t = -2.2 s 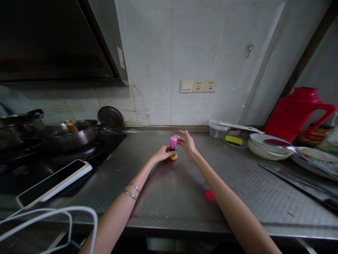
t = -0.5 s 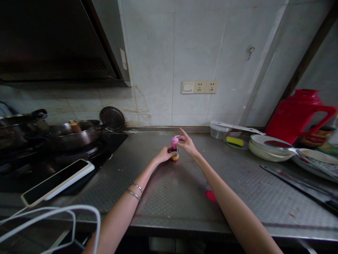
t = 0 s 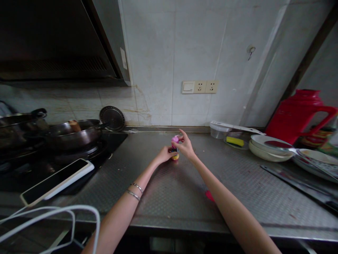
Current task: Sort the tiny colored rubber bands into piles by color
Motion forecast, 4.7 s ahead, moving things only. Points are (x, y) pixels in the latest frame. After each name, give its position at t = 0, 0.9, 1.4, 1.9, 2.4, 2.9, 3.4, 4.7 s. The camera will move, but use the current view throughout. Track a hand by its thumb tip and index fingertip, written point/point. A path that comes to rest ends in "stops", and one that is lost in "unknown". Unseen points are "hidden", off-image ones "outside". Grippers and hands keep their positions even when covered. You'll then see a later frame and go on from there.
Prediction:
small clear bottle of colored rubber bands: (175, 150) (194, 143) (222, 143) stops
bunch of pink rubber bands: (175, 140) (195, 136) (224, 137) stops
left hand: (179, 153)/(178, 151) (178, 155)/(175, 146) (175, 151)/(175, 152) (174, 151)/(174, 152) (173, 153)/(173, 150) (159, 154)/(160, 155) (156, 155)/(158, 158) (157, 156)/(158, 158)
right hand: (173, 142)/(180, 129) (192, 144)/(193, 140) (218, 141)/(223, 142) (217, 146)/(223, 143) (196, 158)/(200, 158) (184, 158)/(186, 156) (184, 159)/(185, 157) (220, 142)/(233, 134)

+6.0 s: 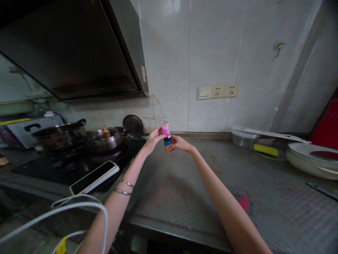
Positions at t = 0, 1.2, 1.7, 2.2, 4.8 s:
small clear bottle of colored rubber bands: (167, 138) (161, 153) stops
bunch of pink rubber bands: (166, 131) (161, 145) stops
left hand: (166, 136)/(166, 127) (164, 145)/(163, 139) (158, 140)/(160, 139) (154, 139)/(158, 140) (157, 150)/(153, 142)
right hand: (167, 148)/(165, 141) (157, 162)/(161, 154) (159, 164)/(162, 156) (158, 164)/(162, 156) (160, 161)/(164, 152)

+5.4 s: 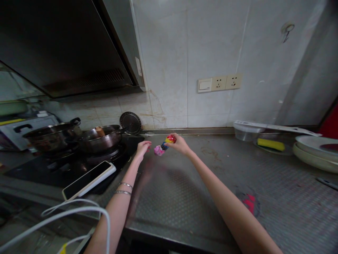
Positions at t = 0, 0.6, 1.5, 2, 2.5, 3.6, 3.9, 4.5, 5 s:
small clear bottle of colored rubber bands: (165, 145) (159, 142) (156, 140) (155, 141) (158, 140) stops
left hand: (151, 144)/(152, 143) (160, 148)/(162, 146) (158, 141)/(161, 143) (157, 140)/(159, 142) (159, 141)/(162, 143) stops
right hand: (166, 145)/(168, 137) (165, 140)/(166, 134) (159, 159)/(159, 147) (161, 156)/(158, 151) (163, 158)/(162, 145) (161, 159)/(161, 145) (160, 160)/(163, 145) (159, 161)/(157, 153) (160, 161)/(161, 147)

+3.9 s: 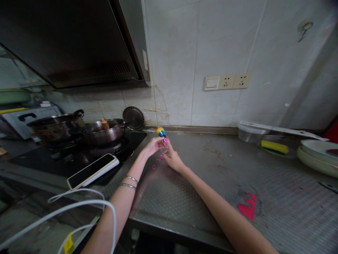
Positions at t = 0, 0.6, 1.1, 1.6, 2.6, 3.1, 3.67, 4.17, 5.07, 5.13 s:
right hand: (164, 155)/(166, 140) (162, 156)/(160, 148) (163, 156)/(165, 142) (163, 156)/(162, 145) (162, 158)/(163, 162) (163, 156)/(160, 158) (163, 154)/(161, 150) (170, 148)/(167, 145) (164, 131)/(167, 129) (166, 130)/(168, 128)

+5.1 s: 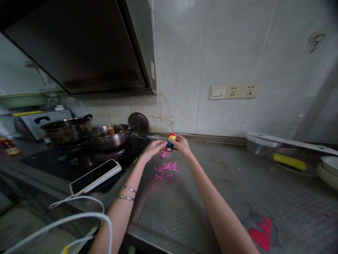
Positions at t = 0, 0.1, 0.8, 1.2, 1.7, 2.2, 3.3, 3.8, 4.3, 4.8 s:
small clear bottle of colored rubber bands: (171, 143) (171, 142) (171, 140) (171, 139) (171, 139) (177, 138) (173, 142) (172, 141) (175, 141) (170, 147)
bunch of pink rubber bands: (165, 153) (164, 152) (166, 148) (167, 148) (166, 148) (170, 148) (165, 153) (164, 154) (162, 174) (162, 174)
left hand: (167, 145)/(167, 145) (163, 142)/(163, 142) (165, 149)/(165, 150) (165, 150)/(167, 151) (164, 152)/(165, 150) (168, 152)/(167, 153) (170, 156)/(170, 153) (170, 156)/(171, 150) (166, 151)/(168, 153) (167, 149)/(170, 150)
right hand: (169, 140)/(172, 136) (170, 138)/(172, 136) (174, 135)/(174, 132) (174, 135)/(173, 130) (174, 136)/(174, 131) (180, 135)/(180, 130) (175, 139)/(176, 132) (175, 137)/(176, 132) (177, 135)/(178, 132) (169, 140)/(172, 137)

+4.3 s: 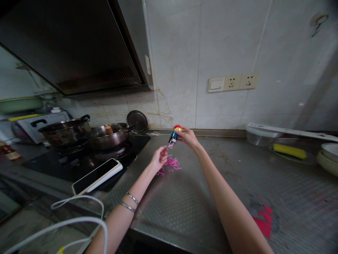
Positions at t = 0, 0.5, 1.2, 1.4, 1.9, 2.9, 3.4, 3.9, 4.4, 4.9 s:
small clear bottle of colored rubber bands: (174, 136) (169, 143) (163, 144) (164, 145) (168, 144) (167, 144) (167, 144) (165, 142) (161, 142) (167, 142)
right hand: (176, 131)/(177, 128) (168, 136)/(171, 133) (170, 156)/(169, 149) (167, 160)/(169, 146) (170, 163)/(171, 147) (168, 163)/(167, 150) (171, 163)/(172, 147) (170, 166)/(168, 149) (170, 165)/(169, 148) (172, 162)/(171, 147)

